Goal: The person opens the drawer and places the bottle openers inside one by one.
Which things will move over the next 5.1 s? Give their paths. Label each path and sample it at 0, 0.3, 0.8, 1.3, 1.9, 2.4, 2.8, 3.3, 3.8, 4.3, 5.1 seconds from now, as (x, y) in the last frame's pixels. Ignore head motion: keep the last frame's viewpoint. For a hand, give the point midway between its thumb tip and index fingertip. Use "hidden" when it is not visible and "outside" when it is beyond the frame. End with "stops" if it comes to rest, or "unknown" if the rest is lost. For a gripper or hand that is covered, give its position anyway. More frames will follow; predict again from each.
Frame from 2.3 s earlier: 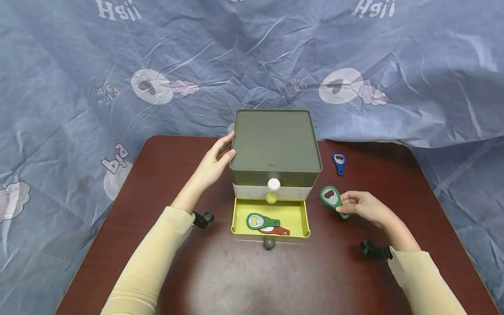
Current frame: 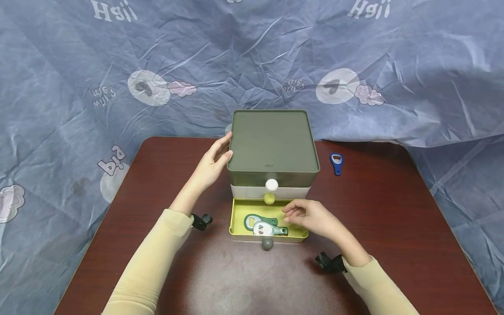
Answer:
blue bottle opener: (337, 164) (337, 164) (337, 164) (337, 163) (337, 163) (343, 160) (342, 170) (320, 213) (273, 222) (261, 222) (260, 214)
right hand: (291, 217) (323, 197) (349, 163) (348, 164) (346, 169) (349, 167) (348, 179) (333, 222) (290, 227) (276, 226) (276, 217)

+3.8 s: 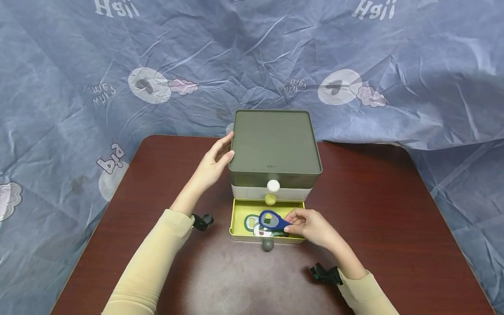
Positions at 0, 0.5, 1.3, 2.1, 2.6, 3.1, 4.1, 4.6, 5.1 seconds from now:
blue bottle opener: (275, 223) (262, 223) (261, 214) (262, 214) (262, 214) (262, 214) hidden hidden hidden
yellow-green drawer with dark knob: (269, 220) (269, 220) (269, 220) (269, 220) (269, 220) (270, 220) (269, 205) stops
right hand: (291, 228) (277, 227) (277, 218) (271, 273) (271, 256) (271, 246) (272, 213) (272, 211) (285, 222)

